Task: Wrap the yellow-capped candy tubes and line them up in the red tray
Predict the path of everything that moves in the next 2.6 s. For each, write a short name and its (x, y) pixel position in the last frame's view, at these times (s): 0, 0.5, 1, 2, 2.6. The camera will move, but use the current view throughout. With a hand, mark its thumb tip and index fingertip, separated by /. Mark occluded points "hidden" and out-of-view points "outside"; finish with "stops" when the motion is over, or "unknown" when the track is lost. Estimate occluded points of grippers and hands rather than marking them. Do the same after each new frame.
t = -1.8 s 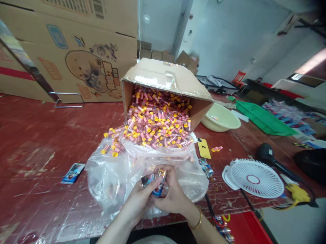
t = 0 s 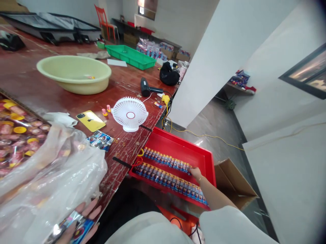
right hand: (190, 165)/(190, 165) (151, 156)/(150, 150) outside unknown

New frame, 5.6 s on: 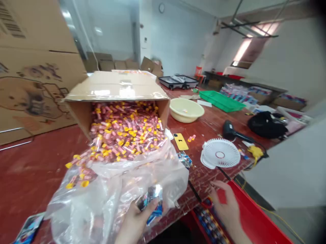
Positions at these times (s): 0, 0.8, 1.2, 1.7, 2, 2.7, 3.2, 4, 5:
stack of blue printed wrappers: (152, 202) (129, 197) (127, 197) (133, 196) (134, 198) (135, 198) (137, 194) (137, 195) hidden
yellow-capped pink candy tube: hidden (137, 161) (135, 170) (144, 168) (143, 168) (141, 176) (143, 192) (150, 188) outside
left hand: (159, 198)/(162, 202) (137, 192)/(141, 193) (140, 193)/(137, 196) (140, 189)/(142, 196) (144, 193)/(141, 198) (145, 192)/(144, 196) (145, 183)/(151, 185) (150, 193)/(152, 192) unknown
right hand: (216, 193)/(216, 188) (142, 161)/(143, 153) (138, 171)/(139, 169) (146, 166)/(150, 165) (146, 171)/(147, 168) (142, 171)/(146, 171) (146, 190)/(147, 183) (148, 207)/(151, 183) outside

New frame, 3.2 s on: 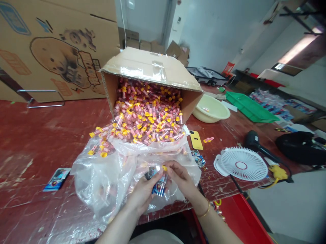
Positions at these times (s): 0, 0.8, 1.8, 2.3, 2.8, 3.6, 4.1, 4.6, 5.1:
stack of blue printed wrappers: (154, 178) (157, 179) hidden hidden (195, 214) (141, 186) (141, 183) (141, 182) (145, 179)
yellow-capped pink candy tube: (162, 178) (170, 177) outside outside outside stops
yellow-capped pink candy tube: hidden hidden hidden hidden hidden hidden (163, 155) (151, 173) (158, 178)
left hand: (164, 170)/(167, 173) (170, 181)/(171, 180) unknown
right hand: (166, 177)/(165, 170) (163, 193)/(171, 172) outside outside outside unknown

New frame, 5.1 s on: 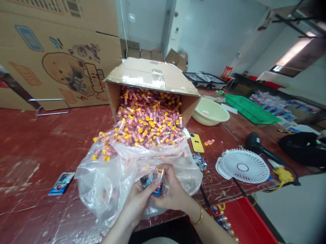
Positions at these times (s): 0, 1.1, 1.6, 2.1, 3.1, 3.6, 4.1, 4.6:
stack of blue printed wrappers: (147, 181) hidden hidden (188, 198) (148, 184) (152, 185) (152, 186) (152, 180)
yellow-capped pink candy tube: hidden hidden hidden hidden (164, 146) (167, 161) (162, 168) (161, 181)

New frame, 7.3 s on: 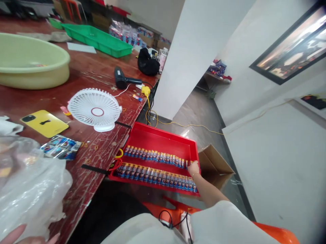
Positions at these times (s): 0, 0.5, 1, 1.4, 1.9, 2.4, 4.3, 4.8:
yellow-capped pink candy tube: (191, 165) (188, 165) hidden hidden hidden hidden (188, 173) hidden
yellow-capped pink candy tube: hidden hidden hidden hidden hidden hidden (180, 156) (187, 164)
right hand: (188, 162)/(190, 161) (187, 164)/(189, 163) (178, 154)/(178, 149) outside outside unknown

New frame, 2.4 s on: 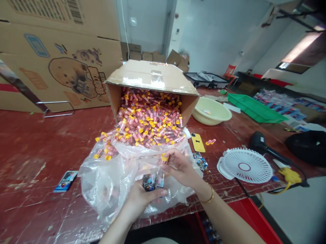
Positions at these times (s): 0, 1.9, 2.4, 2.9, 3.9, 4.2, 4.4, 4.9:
stack of blue printed wrappers: (153, 182) hidden hidden (202, 238) (120, 183) (119, 181) (120, 179) (134, 177)
yellow-capped pink candy tube: (164, 163) outside outside outside hidden hidden hidden hidden
yellow-capped pink candy tube: hidden hidden hidden hidden hidden hidden (140, 142) (139, 157)
right hand: (164, 166)/(166, 160) outside unknown

